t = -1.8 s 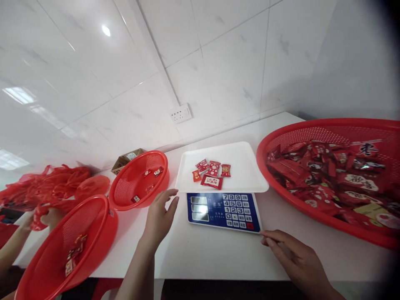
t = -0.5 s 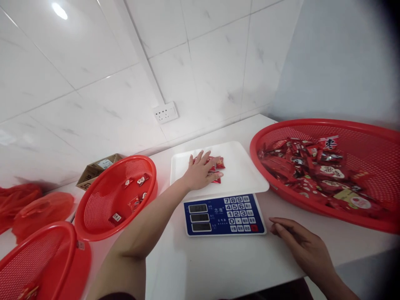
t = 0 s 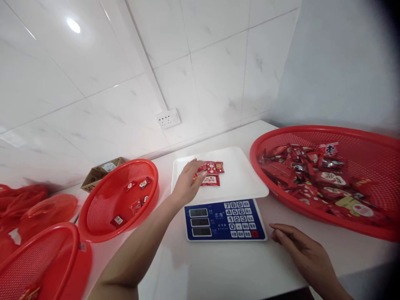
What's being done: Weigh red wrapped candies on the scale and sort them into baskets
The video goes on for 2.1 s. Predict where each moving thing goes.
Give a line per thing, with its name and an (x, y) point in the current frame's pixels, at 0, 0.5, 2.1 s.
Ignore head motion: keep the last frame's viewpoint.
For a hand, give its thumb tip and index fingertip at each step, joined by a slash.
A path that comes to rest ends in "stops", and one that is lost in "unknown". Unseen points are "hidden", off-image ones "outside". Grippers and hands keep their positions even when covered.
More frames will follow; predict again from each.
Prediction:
left hand: (204, 174)/(205, 165) (165, 225)/(170, 220) (144, 206)/(144, 196)

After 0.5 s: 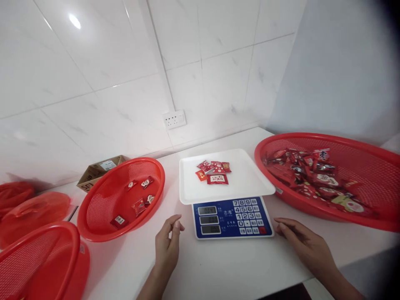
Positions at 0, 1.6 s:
left hand: (178, 221)/(180, 217) (157, 201)/(156, 191)

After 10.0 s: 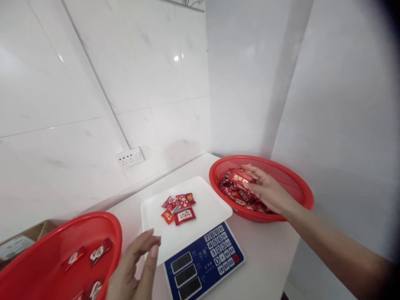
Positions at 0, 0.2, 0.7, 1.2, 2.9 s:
red candy packet with gold print: (242, 178) (224, 205) (240, 293) outside (257, 232)
left hand: (155, 246)/(150, 234) (171, 249)/(168, 231) outside outside (116, 277)/(111, 256)
right hand: (242, 183)/(240, 167) (227, 215)/(222, 191) outside outside (259, 228)/(263, 246)

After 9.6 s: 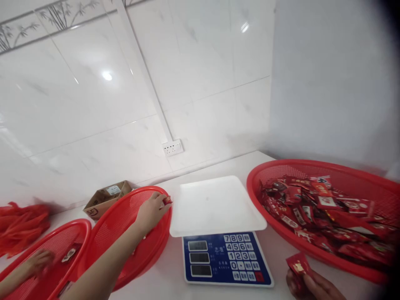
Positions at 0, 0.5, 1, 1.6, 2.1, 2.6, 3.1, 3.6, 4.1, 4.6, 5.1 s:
red candy packet with gold print: hidden (334, 279) (390, 277) (254, 222) (208, 214) stops
red candy bar with white label: hidden hidden hidden hidden hidden hidden (276, 186) (203, 207) (184, 197) stops
red and white patterned candy: hidden hidden hidden hidden hidden hidden (285, 205) (203, 230) (206, 203) (212, 189) (216, 196)
small orange-red candy: hidden hidden hidden hidden hidden hidden (290, 205) (204, 224) (207, 206) (213, 198) (219, 206)
small dark red and gold candy: (167, 200) (160, 217) stops
left hand: (170, 203)/(169, 199) (158, 243)/(162, 222) unknown

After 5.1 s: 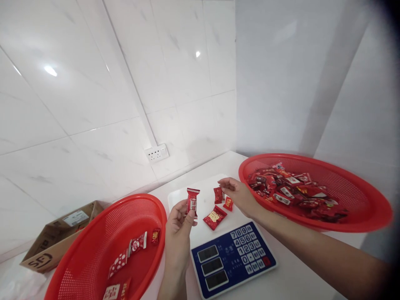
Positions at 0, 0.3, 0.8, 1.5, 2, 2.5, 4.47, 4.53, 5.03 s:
red candy packet with gold print: (214, 217) (214, 217) (214, 217) (214, 217) (214, 217) (204, 209) (197, 211) stops
red candy bar with white label: (193, 203) (193, 202) (225, 227) (231, 231) (240, 207) (219, 209) (211, 215) stops
left hand: (191, 209)/(188, 201) (192, 208)/(189, 200) (221, 231)/(225, 223) (229, 234)/(227, 237) (222, 229)/(226, 223) (210, 223)/(206, 213) stops
right hand: (221, 189)/(219, 184) (226, 193)/(225, 193) (228, 230)/(232, 237) (236, 235)/(241, 245) (245, 209)/(240, 205) (223, 215)/(217, 205) (283, 198)/(274, 199) (283, 193)/(273, 195) unknown

